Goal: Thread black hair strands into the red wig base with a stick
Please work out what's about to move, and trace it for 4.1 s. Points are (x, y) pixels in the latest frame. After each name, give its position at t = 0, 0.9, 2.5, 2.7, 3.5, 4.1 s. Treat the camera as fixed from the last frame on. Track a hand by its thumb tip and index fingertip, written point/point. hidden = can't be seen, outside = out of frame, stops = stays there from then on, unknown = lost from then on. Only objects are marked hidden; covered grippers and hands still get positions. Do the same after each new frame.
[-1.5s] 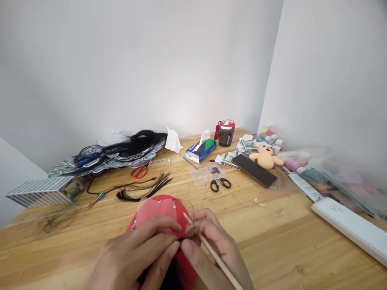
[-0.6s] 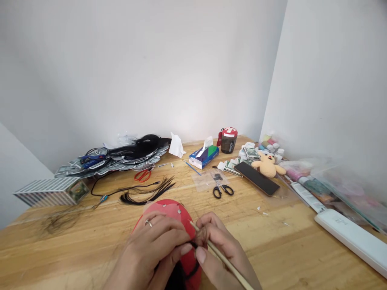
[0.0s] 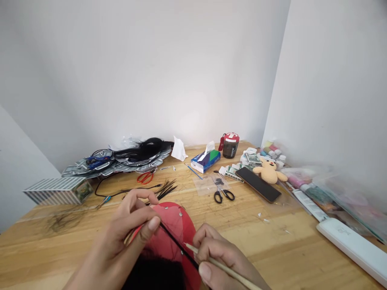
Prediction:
long wooden stick: (233, 274) (230, 267) hidden (231, 237) (157, 233) (179, 249)
thin lock of black hair: (177, 242) (138, 189) (183, 232) (181, 221) (140, 216) (162, 217)
left hand: (163, 213)/(156, 232) (125, 191)/(130, 198) (178, 229)/(181, 231) (144, 201)/(154, 189) (136, 208)/(163, 203) (159, 224)/(170, 231)
right hand: (199, 265)/(203, 279) (192, 243)/(194, 258) unknown

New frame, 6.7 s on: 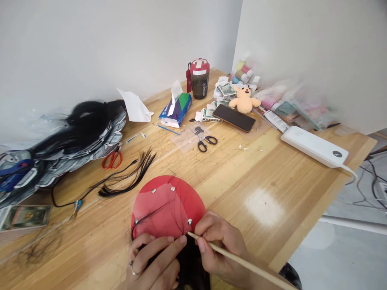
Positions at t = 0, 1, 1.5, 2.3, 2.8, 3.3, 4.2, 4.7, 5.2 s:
long wooden stick: (248, 265) (261, 258) (263, 232) (253, 219) (245, 210) (240, 205) (239, 208) (243, 211) (247, 216)
thin lock of black hair: (151, 215) (149, 216) (146, 217) (139, 224) (136, 225) stops
left hand: (171, 268)/(179, 265) (169, 264)/(180, 260) (169, 263)/(179, 262) (167, 245)/(179, 263) (167, 247)/(180, 260) (167, 253)/(177, 276) (174, 260)/(186, 256) (174, 257)/(186, 258) (172, 254)/(186, 256)
right hand: (196, 236)/(204, 250) (197, 233)/(203, 244) (196, 228)/(202, 237) (196, 222)/(200, 234) (200, 216)/(201, 228) (200, 212)/(203, 224) (202, 220)/(206, 225) (203, 224)/(205, 228) (203, 223)/(208, 228)

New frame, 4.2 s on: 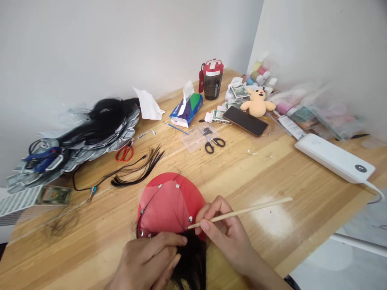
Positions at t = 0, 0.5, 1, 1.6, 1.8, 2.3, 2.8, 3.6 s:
long wooden stick: (240, 212) (244, 216) (247, 221) (231, 205) (220, 196) (221, 202) (231, 204) (223, 199)
thin lock of black hair: (143, 213) (142, 212) (141, 215) (137, 219) (136, 221) (165, 247) (166, 247) (168, 244)
left hand: (173, 251)/(185, 250) (173, 248)/(185, 251) (173, 246)/(185, 250) (172, 245)/(181, 255) (175, 255)/(177, 263) (168, 258)/(168, 260) (161, 255)/(164, 265) (165, 246)/(165, 262)
right hand: (202, 218)/(207, 224) (204, 222)/(205, 226) (204, 221)/(208, 227) (197, 217)/(205, 219) (193, 213)/(203, 211) (192, 219)/(203, 216) (195, 224)/(203, 220) (192, 217)/(205, 217)

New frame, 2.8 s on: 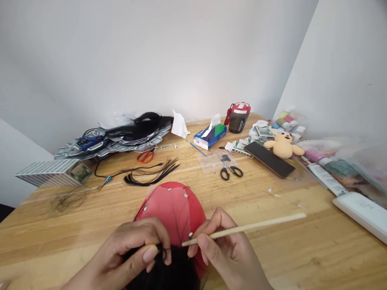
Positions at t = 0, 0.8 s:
long wooden stick: (244, 228) (235, 219)
right hand: (198, 231)/(205, 241) (197, 221)/(208, 239)

